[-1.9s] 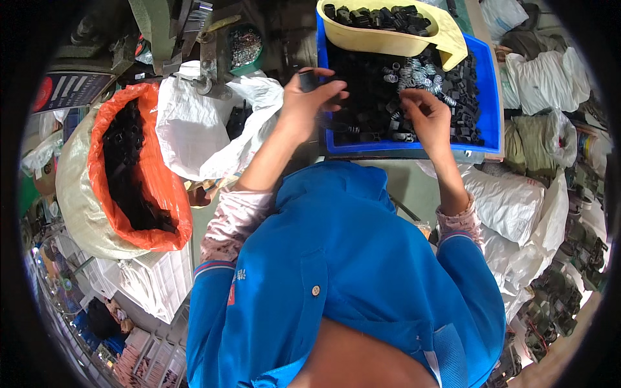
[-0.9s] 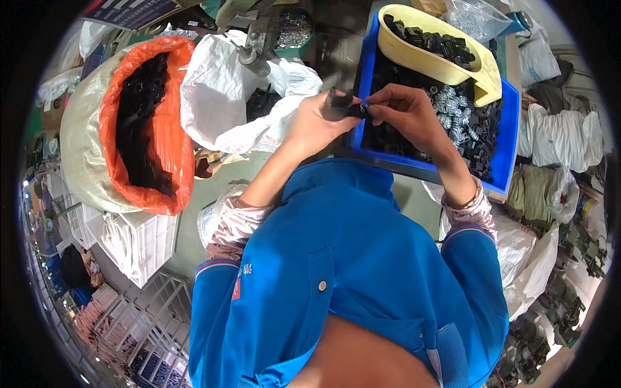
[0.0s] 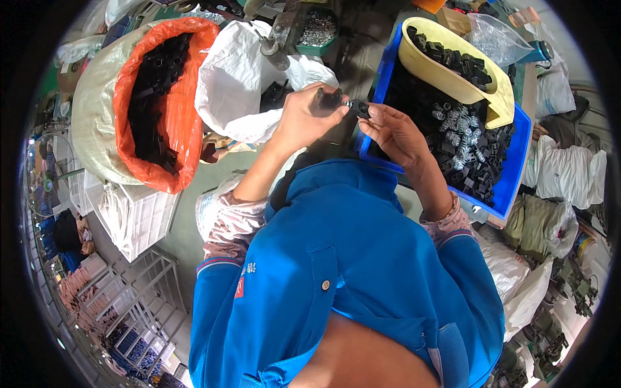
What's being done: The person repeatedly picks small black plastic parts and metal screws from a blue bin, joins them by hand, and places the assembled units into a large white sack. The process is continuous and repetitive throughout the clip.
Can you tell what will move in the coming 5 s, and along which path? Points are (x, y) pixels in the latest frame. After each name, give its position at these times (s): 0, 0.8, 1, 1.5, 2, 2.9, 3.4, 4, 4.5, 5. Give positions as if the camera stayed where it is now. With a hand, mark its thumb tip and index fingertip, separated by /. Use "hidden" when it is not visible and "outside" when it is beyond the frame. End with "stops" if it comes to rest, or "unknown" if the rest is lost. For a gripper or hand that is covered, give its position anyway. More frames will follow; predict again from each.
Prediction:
curved black plastic strap: (325, 101) (325, 116) (330, 129) (345, 133) (352, 128) (316, 95) (287, 77) (257, 73) (255, 46) (252, 45)
small black plastic cap: (361, 109) (391, 92) (392, 81) (381, 93) (377, 98) (331, 76) (304, 65) hidden hidden hidden
small metal spring: (348, 104) (378, 93) (379, 89) (371, 104) hidden hidden hidden hidden hidden hidden
black plastic buckle lever: hidden hidden hidden hidden hidden (427, 28) (335, 55) (290, 53) (290, 38) (297, 42)
left hand: (343, 107)/(341, 98) (336, 96)/(345, 85) (349, 112)/(358, 95) (364, 121)/(371, 106) (373, 113)/(376, 102) (334, 92)/(320, 103) (296, 87)/(282, 91) (261, 82)/(246, 86) (256, 55)/(262, 34) (250, 56)/(250, 46)
right hand: (375, 108)/(365, 105) (406, 91)/(396, 82) (409, 77)/(396, 67) (395, 86)/(385, 77) (386, 98)/(382, 92) (432, 28)/(431, 19) (349, 48)/(339, 41) (291, 59)/(285, 50) (290, 44)/(289, 36) (319, 40)/(317, 35)

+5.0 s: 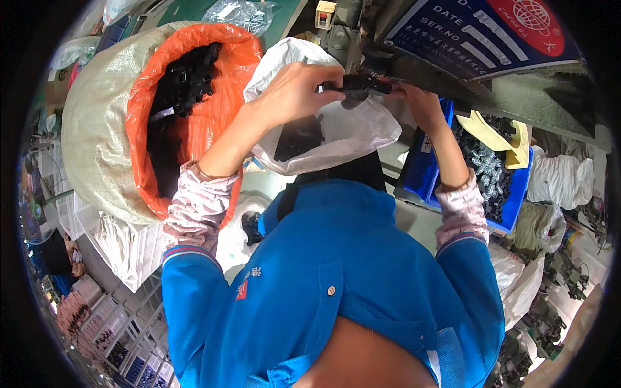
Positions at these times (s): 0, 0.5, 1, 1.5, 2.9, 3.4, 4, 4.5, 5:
curved black plastic strap: hidden hidden hidden (179, 111) (421, 157) (432, 152) (439, 156) (421, 173) (411, 175)
small black plastic cap: hidden hidden hidden hidden (445, 146) (444, 167) (454, 163) (435, 169) (431, 172)
small metal spring: hidden hidden hidden hidden hidden hidden (470, 168) (447, 166) (423, 165)
left hand: (339, 97)/(337, 83) (342, 98)/(341, 83) (179, 99)/(178, 92) (180, 106)/(182, 98) (441, 146)/(437, 139) (448, 160)/(445, 146) (450, 173)/(453, 159) (433, 179)/(434, 162) (423, 176)/(423, 169)
right hand: (388, 82)/(382, 75) (385, 77)/(384, 67) (396, 75)/(396, 68) (372, 77)/(369, 78) (443, 158)/(453, 148) (481, 155)/(481, 154) (477, 173)/(473, 168) (441, 170)/(443, 159) (441, 177)/(430, 170)

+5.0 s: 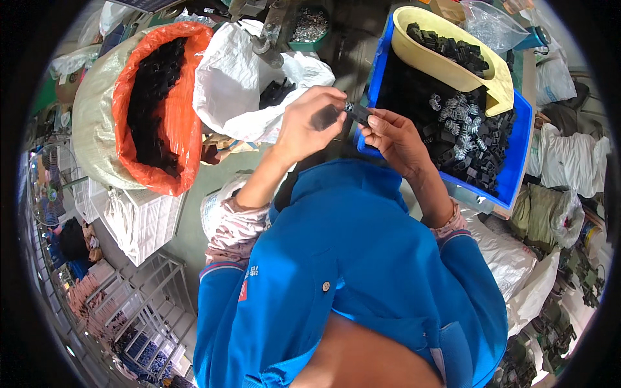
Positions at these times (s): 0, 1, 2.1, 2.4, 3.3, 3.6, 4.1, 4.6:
curved black plastic strap: (325, 116) (318, 136) (331, 138) (338, 133) (341, 119) (326, 97) (287, 89) (251, 81)
small black plastic cap: (361, 114) (360, 84) (356, 102) (365, 99) (358, 105) (345, 87) (302, 76) hidden
black plastic buckle lever: hidden hidden hidden hidden hidden (414, 28) (327, 66) (286, 57)
left hand: (342, 116)/(340, 108) (336, 117)/(343, 104) (350, 121)/(354, 110) (358, 122)/(361, 111) (348, 124)/(336, 121) (335, 107)/(318, 114) (296, 100)/(280, 102) (260, 88)/(245, 91)
right hand: (373, 118)/(362, 113) (373, 79)/(366, 73) (365, 97)/(363, 93) (374, 98)/(373, 94) (412, 49)/(409, 46) (415, 31)/(428, 25) (328, 72)/(320, 62) (290, 64)/(282, 51)

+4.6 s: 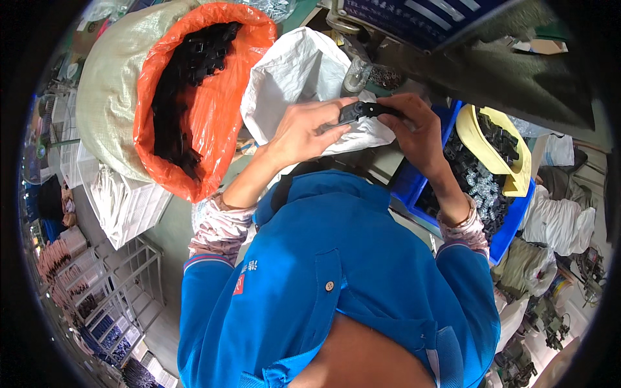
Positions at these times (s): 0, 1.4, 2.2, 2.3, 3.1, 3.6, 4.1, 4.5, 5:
curved black plastic strap: (338, 118) (341, 74) hidden hidden hidden hidden hidden hidden hidden
black plastic buckle lever: (382, 110) (380, 85) hidden hidden hidden hidden hidden hidden hidden
curved black plastic strap: hidden hidden hidden hidden (191, 82) (359, 147) (426, 161) (424, 156) (450, 167)
small black plastic cap: hidden hidden hidden hidden hidden hidden (439, 171) (439, 167) (456, 185)
small metal spring: hidden hidden hidden hidden hidden hidden hidden (465, 174) (472, 185)
left hand: (345, 129)/(329, 126) (334, 86)/(335, 75) (216, 71)/(220, 60) (212, 77)/(216, 68) (172, 84)/(179, 71) (369, 125)/(378, 121) (437, 177)/(437, 163) (437, 176)/(440, 161) (463, 186)/(460, 173)
right hand: (383, 118)/(380, 101) (391, 77)/(386, 62) (408, 77)/(409, 70) (410, 80)/(410, 75) (366, 74)/(366, 72) (448, 156)/(453, 150) (432, 186)/(436, 175) (471, 170)/(475, 172) (478, 191)/(474, 187)

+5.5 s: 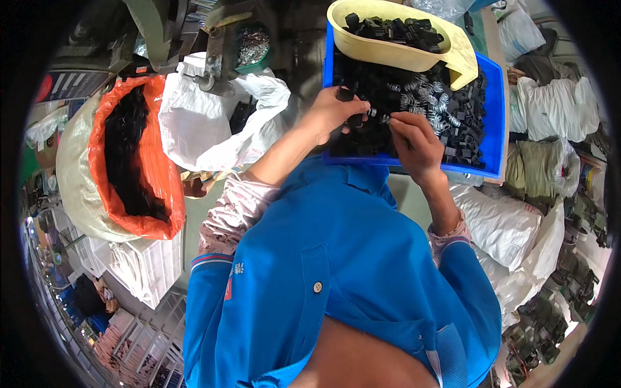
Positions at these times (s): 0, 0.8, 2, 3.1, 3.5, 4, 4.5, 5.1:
curved black plastic strap: (347, 100) (315, 108) (272, 98) (292, 146) (294, 147) (297, 145) (301, 144) (309, 126)
small black plastic cap: (365, 112) (335, 103) (323, 88) (324, 82) (323, 88) (326, 88) (320, 100) (318, 112)
small metal spring: (374, 113) hidden (308, 92) (315, 97) (317, 103) (319, 102) hidden hidden
left hand: (370, 110)/(363, 106) (341, 117)/(335, 96) (299, 100)/(295, 90) (307, 126)/(314, 107) (310, 125)/(317, 107) (311, 123)/(318, 106) (313, 122)/(318, 111) (317, 129)/(308, 116)
right hand: (396, 123)/(396, 115) (349, 105)/(338, 96) (338, 87)/(328, 83) (335, 70)/(327, 71) (330, 77)/(326, 76) (334, 77)/(329, 77) (329, 93)/(326, 91) (331, 119)/(324, 118)

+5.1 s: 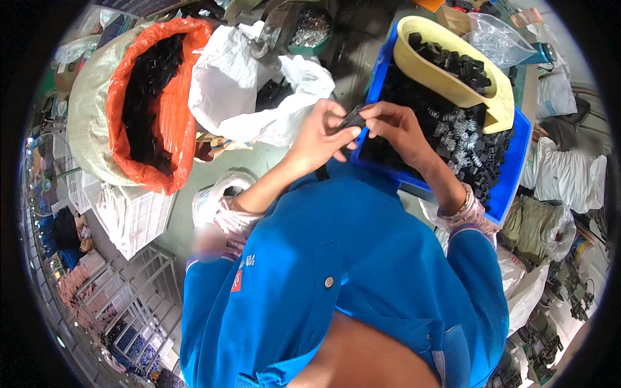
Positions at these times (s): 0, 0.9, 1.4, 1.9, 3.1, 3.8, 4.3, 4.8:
curved black plastic strap: (345, 124) (312, 104) (288, 83) (254, 83) (252, 46) (240, 48) (229, 98) hidden
small black plastic cap: (358, 114) (325, 89) (304, 74) hidden hidden hidden hidden hidden
black plastic buckle lever: hidden (416, 37) (328, 66) (275, 64) (264, 39) (288, 44) (242, 102) hidden
left hand: (353, 130)/(346, 115) (326, 99)/(311, 112) (297, 94)/(282, 97) (262, 94)/(244, 97) (253, 60)/(251, 45) (240, 60)/(239, 48) (214, 80)/(212, 63) (159, 69)/(155, 61)
right hand: (369, 124)/(362, 121) (415, 44)/(429, 42) (356, 62)/(354, 54) (295, 74)/(286, 59) (280, 53)/(281, 40) (326, 45)/(326, 30) (350, 35)/(355, 29) (283, 38)/(283, 33)

